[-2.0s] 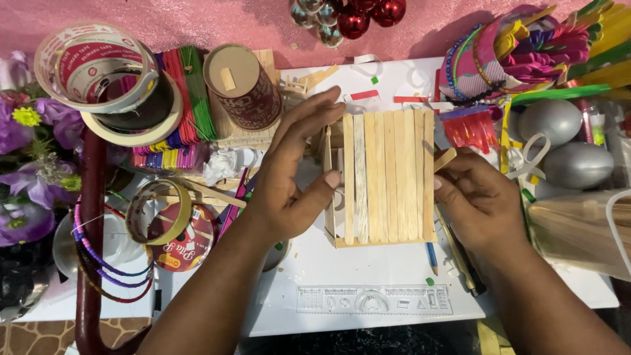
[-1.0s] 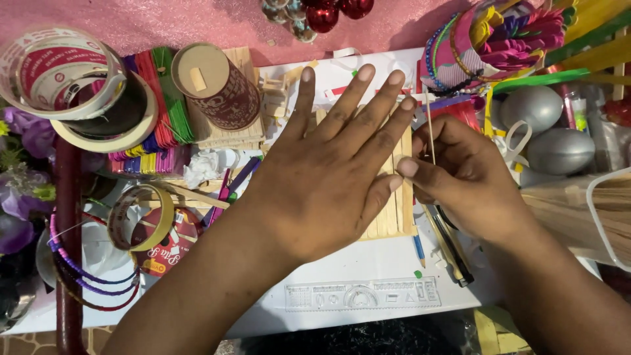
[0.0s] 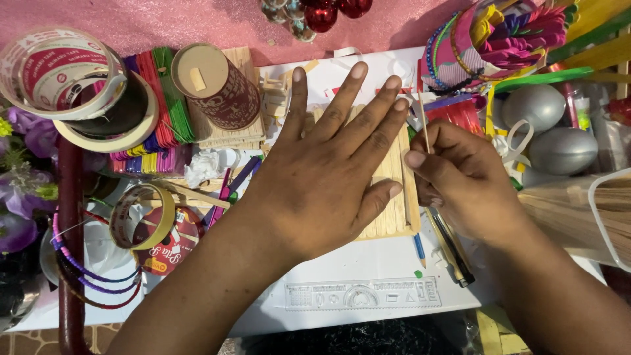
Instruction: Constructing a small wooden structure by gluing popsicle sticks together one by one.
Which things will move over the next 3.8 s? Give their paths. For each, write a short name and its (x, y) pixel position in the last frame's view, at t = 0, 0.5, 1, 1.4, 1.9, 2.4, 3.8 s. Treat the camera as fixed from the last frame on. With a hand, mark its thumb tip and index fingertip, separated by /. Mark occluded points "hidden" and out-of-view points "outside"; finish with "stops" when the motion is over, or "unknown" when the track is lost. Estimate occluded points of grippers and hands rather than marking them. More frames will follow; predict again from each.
wooden popsicle stick: (426, 136) (424, 137) (425, 139) (427, 140) (426, 140) (428, 138) (313, 150)
left hand: (399, 187)/(403, 105) (399, 187)/(402, 106) (404, 190)/(404, 107) (405, 190)/(406, 106) (407, 190)/(408, 107) (329, 164)/(354, 96) (303, 212)/(283, 208)
right hand: (409, 157)/(422, 163) (410, 156)/(423, 166) (409, 157)/(423, 166) (407, 158)/(423, 168) (409, 158)/(422, 167) (415, 159)/(424, 170) (324, 136)/(322, 124)

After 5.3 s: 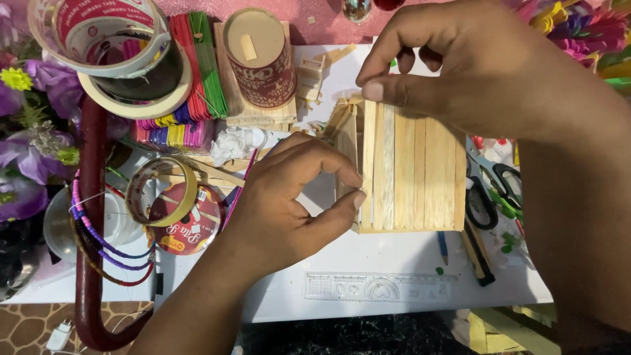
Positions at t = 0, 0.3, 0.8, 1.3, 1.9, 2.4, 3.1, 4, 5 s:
left hand: (359, 194)/(351, 186) (359, 190)/(352, 180) (359, 188)/(351, 180) (358, 187)/(352, 180) (350, 180)/(356, 144) (348, 174)/(359, 126) (348, 91)/(364, 43) (353, 106)/(373, 67) (353, 110)/(374, 69)
right hand: (365, 89)/(369, 89) (365, 91)/(366, 84) (366, 91)/(363, 86) (369, 96)/(366, 91) (445, 28)/(443, 48) (527, 125)/(523, 118) (466, 249)/(481, 230) (431, 246)/(466, 191) (381, 241)/(411, 205)

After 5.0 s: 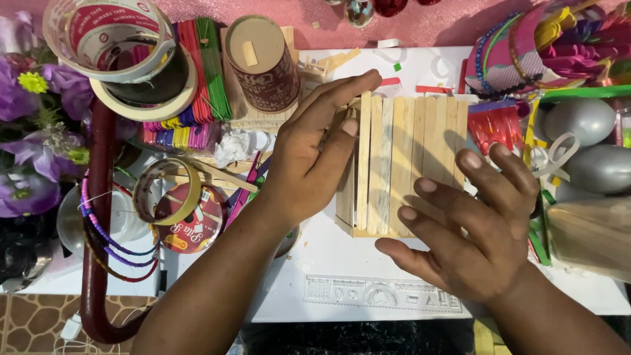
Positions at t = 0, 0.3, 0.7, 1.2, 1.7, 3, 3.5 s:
left hand: (350, 118)/(372, 77) (351, 122)/(372, 79) (351, 126)/(366, 75) (350, 127)/(371, 83) (348, 130)/(370, 81) (352, 129)/(360, 74) (355, 131)/(360, 74)
right hand: (377, 249)/(407, 214) (378, 247)/(406, 210) (377, 246)/(405, 209) (376, 247)/(404, 209) (377, 246)/(403, 209) (480, 149)/(478, 92) (479, 146)/(473, 93)

